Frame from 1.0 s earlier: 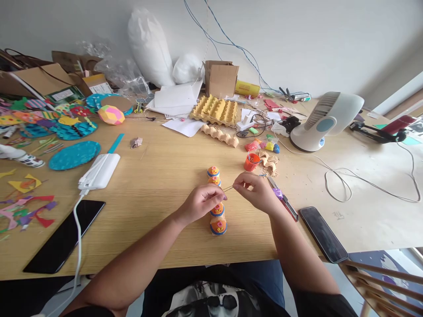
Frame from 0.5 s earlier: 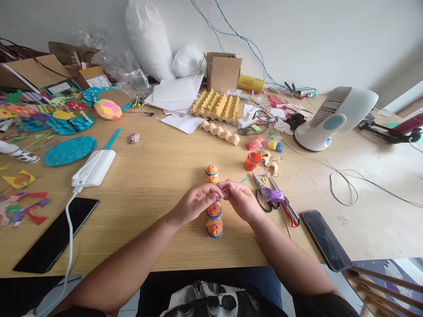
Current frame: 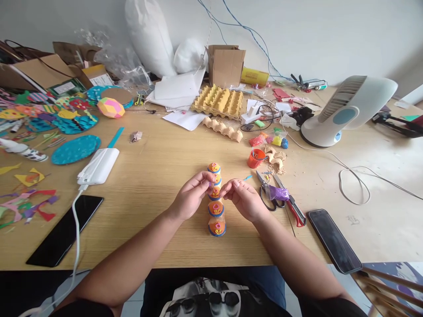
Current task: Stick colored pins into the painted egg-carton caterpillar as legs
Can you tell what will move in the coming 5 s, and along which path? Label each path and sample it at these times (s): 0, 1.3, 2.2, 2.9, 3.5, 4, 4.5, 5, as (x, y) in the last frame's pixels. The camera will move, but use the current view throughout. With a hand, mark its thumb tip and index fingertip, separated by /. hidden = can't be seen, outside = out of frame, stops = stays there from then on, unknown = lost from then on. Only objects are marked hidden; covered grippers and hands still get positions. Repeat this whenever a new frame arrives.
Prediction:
wooden toothpick pin: (215, 184) (217, 183) (223, 192) (222, 192) (220, 185) (220, 185) (219, 184) (221, 187)
wooden toothpick pin: (223, 195) (227, 189) (227, 190) (227, 189) (224, 188) (224, 187) (233, 183) (224, 190)
left hand: (210, 180)/(212, 183) (213, 181)/(215, 179) (222, 196)/(223, 196) (223, 197)/(220, 199) (218, 187)/(216, 190) (217, 186)/(216, 189) (216, 186)/(219, 185) (221, 190)/(225, 189)
right hand: (234, 181)/(225, 191) (239, 177)/(229, 183) (234, 183)/(222, 184) (233, 183)/(221, 184) (227, 190)/(223, 186) (227, 187)/(223, 187) (230, 183)/(232, 182) (224, 192)/(222, 194)

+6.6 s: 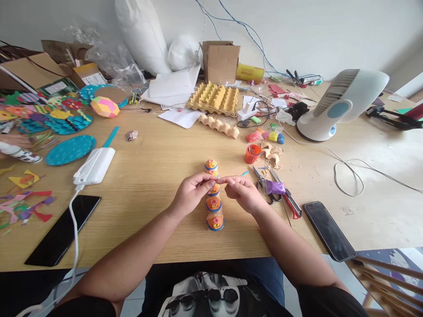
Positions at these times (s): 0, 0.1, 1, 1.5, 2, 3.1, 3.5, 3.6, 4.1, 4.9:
wooden toothpick pin: (216, 180) (216, 180) (214, 185) (214, 184) (215, 185) (215, 185) (217, 181) (218, 181) (219, 187) (218, 192)
wooden toothpick pin: (223, 180) (223, 181) (222, 189) (226, 187) (260, 164) (227, 174) (222, 186) (223, 183) (223, 187) (222, 192)
left hand: (215, 181)/(217, 180) (215, 180)/(217, 180) (216, 185)/(210, 189) (216, 183)/(211, 186) (217, 183)/(215, 186) (215, 183)/(214, 185) (217, 183)/(219, 181) (217, 184)/(219, 181) (218, 191)/(223, 185) (215, 195)/(222, 192)
right hand: (229, 179)/(218, 185) (228, 180)/(217, 185) (233, 180)/(225, 188) (222, 187)/(231, 188) (267, 155)/(262, 168) (231, 173)/(230, 176) (219, 186)/(223, 189) (219, 185)/(220, 185) (221, 186)/(222, 191) (221, 191)/(222, 195)

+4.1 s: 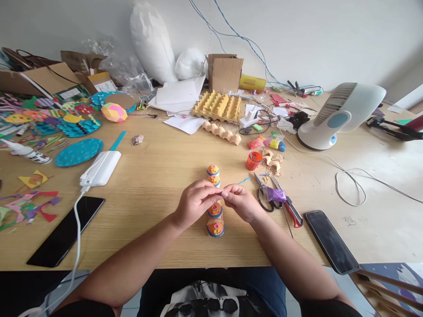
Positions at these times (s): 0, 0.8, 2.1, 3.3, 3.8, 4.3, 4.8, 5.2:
wooden toothpick pin: (220, 193) (220, 198) (215, 185) (207, 178) (211, 179) (209, 175) (207, 175) (210, 186)
wooden toothpick pin: (224, 193) (223, 198) (222, 193) (224, 184) (226, 186) (229, 183) (231, 182) (227, 187)
left hand: (219, 196)/(224, 191) (216, 200)/(223, 198) (214, 186)/(213, 186) (204, 177)/(199, 171) (210, 182)/(208, 177) (203, 174)/(205, 175) (206, 176)/(204, 185) (214, 186)/(207, 194)
right hand: (222, 192)/(223, 197) (222, 197)/(223, 201) (221, 190)/(223, 196) (227, 185)/(225, 185) (226, 185)/(227, 189) (231, 181)/(232, 185) (232, 180)/(234, 185) (228, 187)/(230, 191)

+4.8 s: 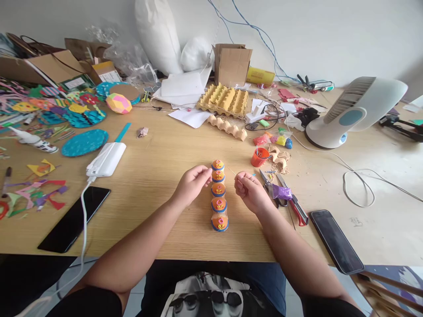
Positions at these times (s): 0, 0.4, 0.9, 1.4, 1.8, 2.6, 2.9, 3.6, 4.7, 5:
painted egg-carton caterpillar: (219, 195) (219, 195) (217, 183) (217, 178) stops
wooden toothpick pin: (213, 170) (215, 181) (214, 173) (212, 167) (211, 167) (208, 167) (214, 169) (213, 174) (219, 177) (219, 177)
wooden toothpick pin: (237, 178) (233, 183) (228, 182) (232, 179) (232, 181) (230, 183) stops
left hand: (212, 171)/(210, 179) (220, 181)/(211, 189) (216, 173)/(209, 183) (210, 166)/(210, 169) (211, 167)/(212, 171) (208, 166)/(206, 171) (213, 170)/(214, 171) (213, 170)/(212, 178) (217, 176)/(218, 176) (217, 177)/(217, 176)
right hand: (239, 176)/(240, 181) (234, 182)/(236, 187) (233, 178)/(234, 183) (239, 172)/(242, 178) (237, 174)/(238, 180) (234, 176)/(234, 181) (233, 177)/(232, 182) (233, 177)/(233, 182) (230, 180)/(231, 185) (229, 180)/(231, 188)

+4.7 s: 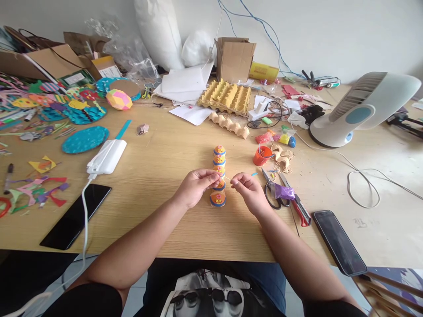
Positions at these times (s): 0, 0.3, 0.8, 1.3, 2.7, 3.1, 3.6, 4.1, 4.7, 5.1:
left hand: (219, 175)/(219, 175) (219, 176)/(219, 175) (220, 175)/(220, 176) (220, 175)/(220, 175) (220, 177)/(221, 176) (220, 180)/(222, 176) (221, 180)/(222, 178) (220, 178)/(219, 180) (225, 184)/(225, 180) (221, 176)/(220, 178)

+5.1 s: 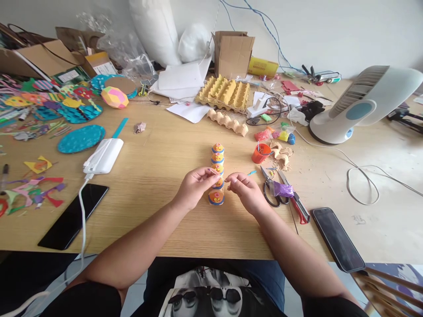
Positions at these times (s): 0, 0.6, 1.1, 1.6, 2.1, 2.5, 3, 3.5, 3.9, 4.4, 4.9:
wooden toothpick pin: (220, 176) (204, 156) (209, 146) stops
wooden toothpick pin: (226, 180) (237, 162) (227, 150) stops
left hand: (219, 175)/(218, 176) (202, 154)/(198, 155) (208, 142)/(205, 145) (209, 144)/(207, 146) (210, 145)/(208, 146) (211, 145)/(209, 147) (211, 145)/(209, 147) (210, 146)/(209, 147) (211, 145)/(209, 147) (211, 145)/(209, 146) (208, 149)/(207, 143)
right hand: (231, 177)/(227, 181) (239, 162)/(240, 160) (228, 151)/(226, 153) (226, 152)/(225, 156) (225, 153)/(223, 157) (225, 153)/(224, 158) (225, 154)/(224, 158) (225, 154)/(223, 158) (225, 153)/(223, 158) (225, 154)/(223, 156) (229, 153)/(224, 152)

